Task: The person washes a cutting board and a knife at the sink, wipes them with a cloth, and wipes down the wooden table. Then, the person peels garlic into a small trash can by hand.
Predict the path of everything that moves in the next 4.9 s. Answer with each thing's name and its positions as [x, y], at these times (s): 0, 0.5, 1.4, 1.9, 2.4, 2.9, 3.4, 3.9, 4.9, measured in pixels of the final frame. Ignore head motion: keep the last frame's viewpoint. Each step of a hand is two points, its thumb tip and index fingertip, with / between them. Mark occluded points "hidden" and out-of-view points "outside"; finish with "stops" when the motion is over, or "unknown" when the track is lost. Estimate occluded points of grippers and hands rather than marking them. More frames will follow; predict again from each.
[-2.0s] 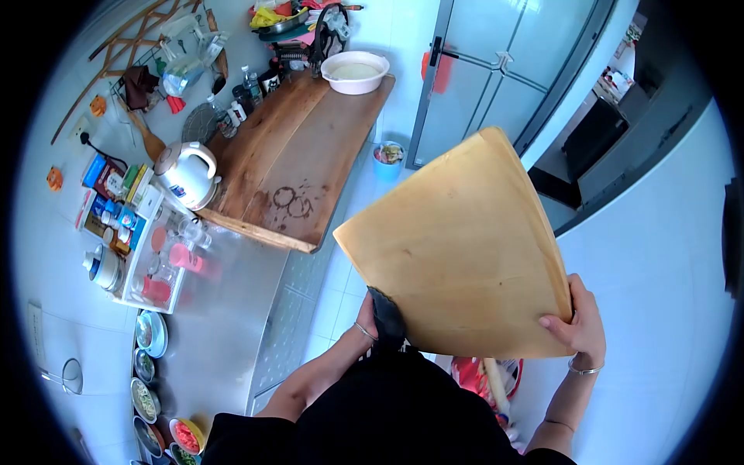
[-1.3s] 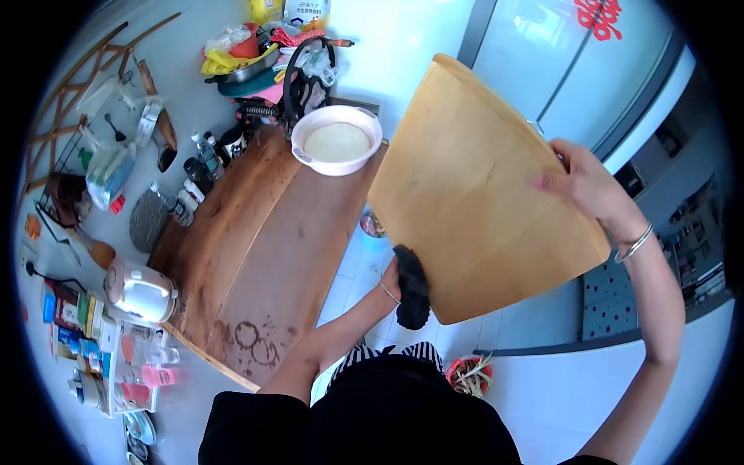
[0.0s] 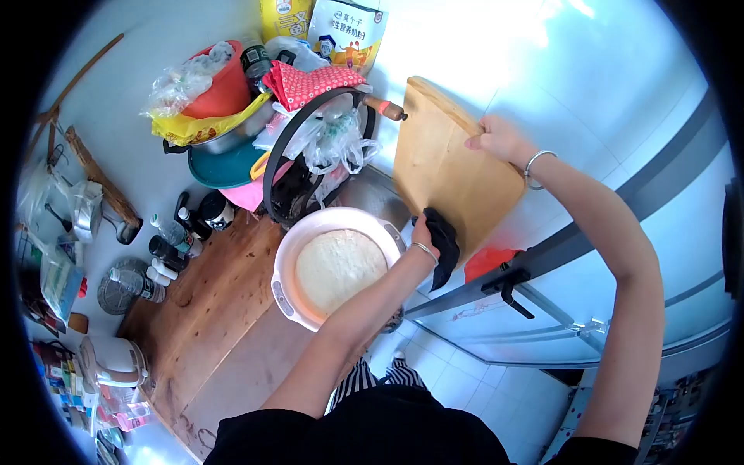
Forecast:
wooden cutting board: [453, 169] [426, 144] [417, 149] [421, 147] [416, 158] stops
dark gray cloth: [442, 245] [422, 209] [416, 203] [412, 200] [435, 236] [382, 385] [313, 444] outside hidden
left hand: [423, 210]/[437, 214] [399, 182]/[413, 182] [398, 179]/[410, 180] [392, 177]/[406, 176] [415, 217]/[439, 214] [371, 416]/[358, 382] [306, 457]/[301, 445] outside unknown
right hand: [470, 145]/[481, 140] [442, 126]/[448, 118] [431, 124]/[438, 118] [435, 117]/[438, 103] [464, 229]/[446, 218] [392, 357]/[383, 341] [320, 428]/[315, 421] outside unknown

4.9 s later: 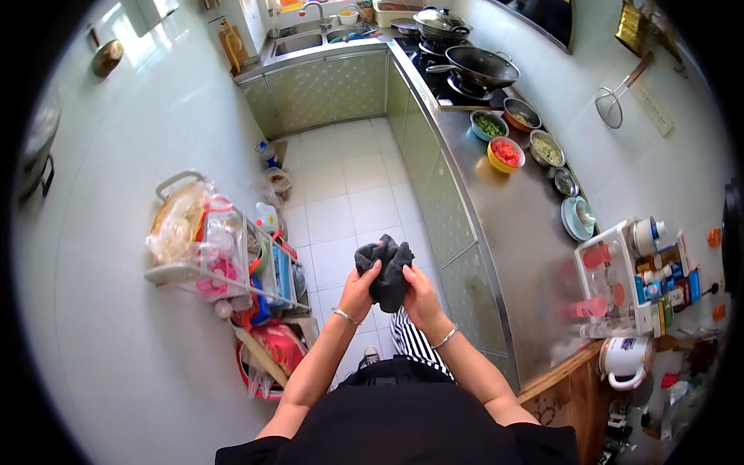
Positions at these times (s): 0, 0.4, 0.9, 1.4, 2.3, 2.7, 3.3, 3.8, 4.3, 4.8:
dark gray cloth: [386, 270] [410, 127] [426, 72] [421, 51] [401, 64] [345, 46] [323, 23] [319, 15] [314, 25] [308, 14]
cleaver with wooden handle: hidden hidden hidden hidden hidden [343, 36] [343, 36] [342, 35] [318, 14] [311, 12]
left hand: [379, 262]/[385, 247] [400, 113]/[409, 114] [424, 60]/[429, 66] [423, 55]/[425, 54] [399, 52]/[401, 57] [341, 38]/[347, 41] [324, 18]/[330, 20] [318, 12]/[324, 15] [321, 25]/[319, 23] [303, 6]/[299, 5]
right hand: [407, 267]/[395, 261] [424, 120]/[422, 121] [455, 62]/[444, 67] [436, 51]/[434, 56] [423, 65]/[419, 69] [351, 44]/[352, 45] [332, 15]/[331, 16] [341, 39]/[342, 41] [320, 23]/[321, 22] [309, 16]/[309, 17]

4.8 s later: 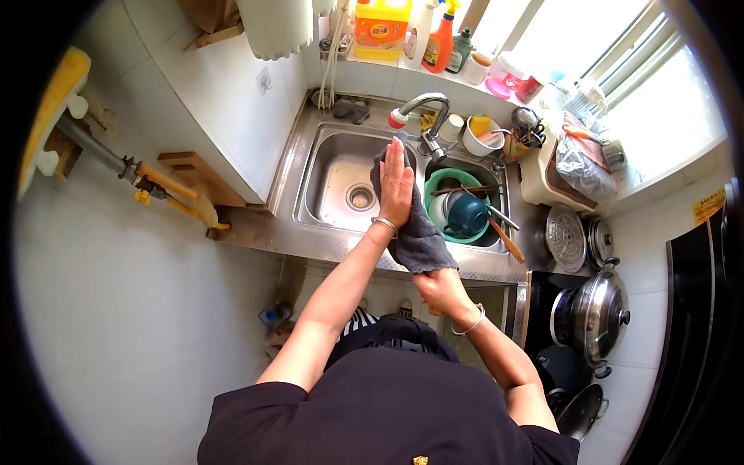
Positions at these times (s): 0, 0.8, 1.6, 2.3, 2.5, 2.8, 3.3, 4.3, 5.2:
dark gray cloth: [416, 227] [386, 247] [366, 251] [414, 305] [455, 337] outside outside outside outside
cleaver with wooden handle: [428, 273] [394, 190] [411, 185] [449, 288] [467, 354] outside outside outside hidden
left hand: [412, 172]/[400, 142] [417, 196]/[427, 177] [397, 228]/[409, 202] [459, 322]/[483, 295] [491, 356]/[514, 336] outside outside outside unknown
right hand: [416, 269]/[414, 267] [422, 237]/[411, 252] [435, 237]/[420, 251] [440, 356]/[453, 353] [438, 410]/[453, 411] outside outside outside unknown

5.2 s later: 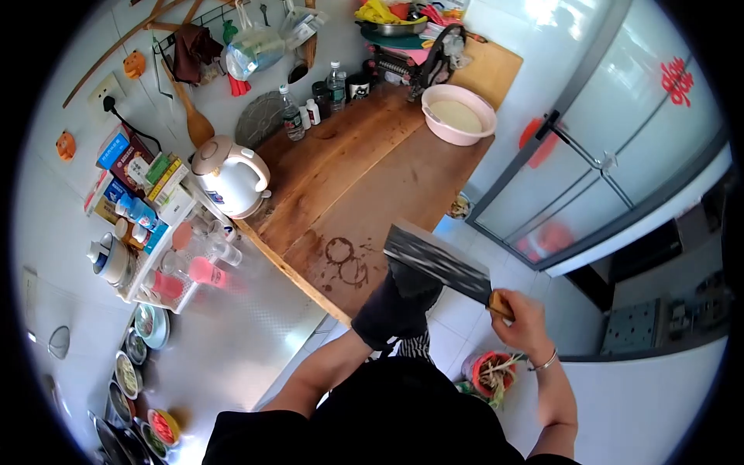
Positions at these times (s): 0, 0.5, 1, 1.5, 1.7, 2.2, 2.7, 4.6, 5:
dark gray cloth: [398, 305] [417, 181] [388, 116] [370, 83] [371, 81] [365, 74] [369, 81] [446, 225] [369, 262]
cleaver with wooden handle: [439, 264] [426, 107] [378, 46] hidden hidden hidden [339, 71] stops
left hand: [432, 298]/[438, 284] [446, 183]/[439, 157] [402, 101]/[400, 94] [377, 66]/[375, 62] [375, 66]/[373, 62] [371, 60]/[368, 54] [376, 72]/[373, 63] [414, 259]/[414, 239] [344, 285]/[316, 295]
right hand: [497, 314]/[498, 294] [488, 106]/[476, 97] [393, 35]/[392, 36] [348, 33]/[346, 35] [345, 36]/[341, 37] [343, 46]/[343, 46] [344, 55]/[344, 55] [461, 189]/[449, 199] [395, 232]/[379, 217]

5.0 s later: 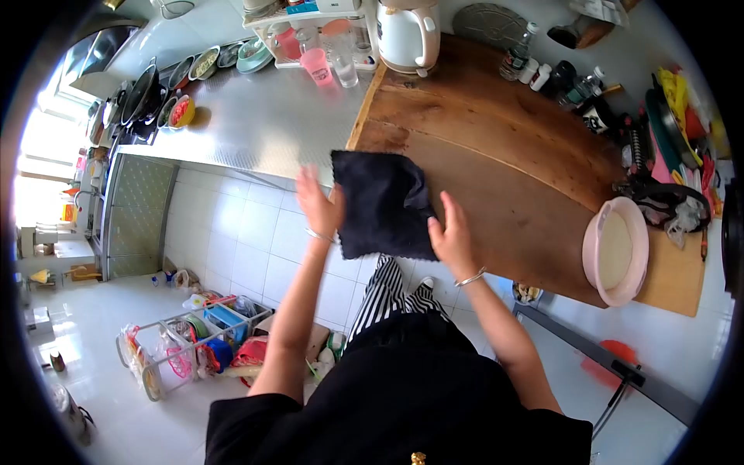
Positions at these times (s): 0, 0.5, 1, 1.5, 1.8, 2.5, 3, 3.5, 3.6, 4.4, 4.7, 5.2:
dark gray cloth: [381, 205] [401, 128] [393, 204] [435, 209] [399, 175] [579, 176] [596, 163] [560, 233] [550, 248] [495, 241] [504, 267] [579, 224]
pink basin with dough: [615, 251] [615, 251] [615, 251] [615, 251] [615, 251] [615, 251] [615, 251] [615, 251] [615, 251] [585, 237] [527, 166] [516, 155]
left hand: [352, 190]/[326, 167] [400, 128]/[400, 110] [385, 211]/[377, 191] [430, 238]/[419, 210] [400, 190]/[391, 170] [571, 180]/[580, 171] [592, 165]/[600, 159] [559, 248]/[566, 230] [548, 264]/[557, 245] [481, 263]/[492, 239] [485, 270]/[497, 248] [572, 224]/[578, 205]
right hand: [429, 220]/[440, 195] [394, 129]/[404, 113] [374, 218]/[384, 196] [421, 262]/[437, 224] [394, 194]/[403, 172] [574, 174]/[586, 175] [594, 158]/[602, 163] [580, 275]/[575, 268] [594, 293]/[584, 286] [567, 276]/[564, 274] [528, 216]/[528, 214] [577, 235]/[588, 227]

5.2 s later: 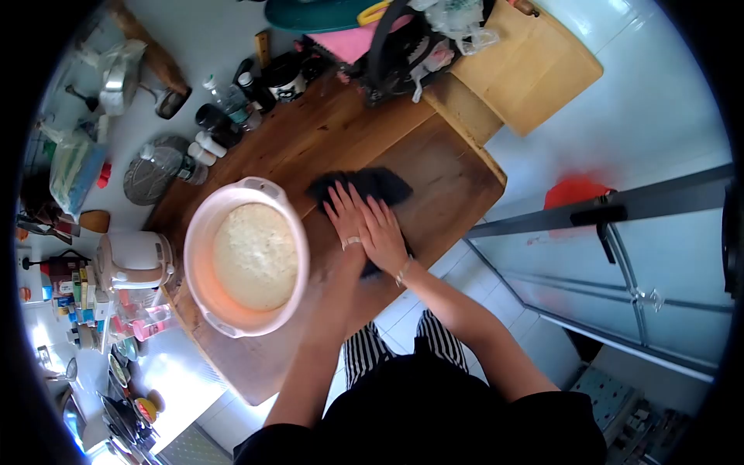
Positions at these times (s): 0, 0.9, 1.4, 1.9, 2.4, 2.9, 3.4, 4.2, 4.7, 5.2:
dark gray cloth: [363, 203] [414, 218] [309, 320] [372, 264] [316, 239] [241, 341] [337, 336] [202, 391] [204, 386] [204, 386]
pink basin with dough: [246, 257] [246, 257] [246, 259] [391, 180] [412, 168] stops
left hand: [366, 202]/[349, 183] [416, 243]/[409, 221] [311, 350]/[291, 336] [384, 295]/[365, 272] [308, 271]/[286, 254] [237, 371]/[220, 372] [333, 386]/[319, 376] [197, 417]/[190, 413] [349, 418]/[348, 407] [437, 392]/[433, 381]
right hand: [364, 227]/[365, 203] [400, 279]/[415, 249] [288, 286]/[294, 283] [443, 221]/[436, 219] [313, 302]/[310, 280] [256, 393]/[238, 377] [353, 379]/[346, 373] [211, 428]/[209, 415] [365, 409]/[363, 405] [457, 378]/[455, 373]

